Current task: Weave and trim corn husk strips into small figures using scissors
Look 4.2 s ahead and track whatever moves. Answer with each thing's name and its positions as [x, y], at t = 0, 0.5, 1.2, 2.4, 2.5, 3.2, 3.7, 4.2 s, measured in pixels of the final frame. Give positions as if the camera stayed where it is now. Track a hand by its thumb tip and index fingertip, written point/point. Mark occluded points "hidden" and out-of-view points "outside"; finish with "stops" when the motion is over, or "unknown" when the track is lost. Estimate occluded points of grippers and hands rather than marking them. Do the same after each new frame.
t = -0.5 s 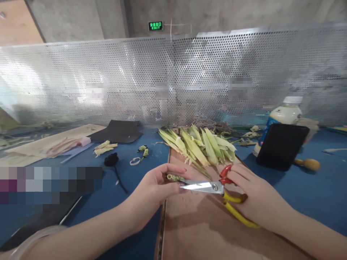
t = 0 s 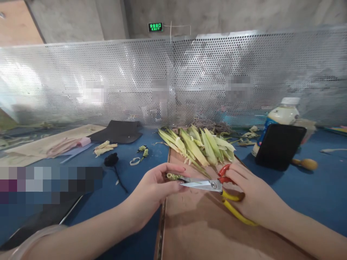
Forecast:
scissors with red and yellow handles: [219, 187] [219, 187] [219, 187] [219, 186] [220, 186] [219, 184] [224, 177] [217, 183]
small woven corn husk figure: [173, 177] [175, 177] [174, 175] [173, 174] [173, 174] [172, 173] [170, 170] [167, 173]
left hand: [186, 186]/[185, 173] [187, 185]/[186, 173] [184, 179]/[185, 171] [184, 177]/[184, 168] [184, 176]/[184, 169] [183, 176]/[183, 168] [179, 172]/[181, 166] [173, 180]/[180, 164]
right hand: [226, 188]/[223, 183] [228, 188]/[222, 182] [226, 190]/[222, 183] [226, 189]/[224, 186] [227, 189]/[225, 186] [223, 186]/[226, 189] [226, 183]/[228, 178] [223, 186]/[228, 187]

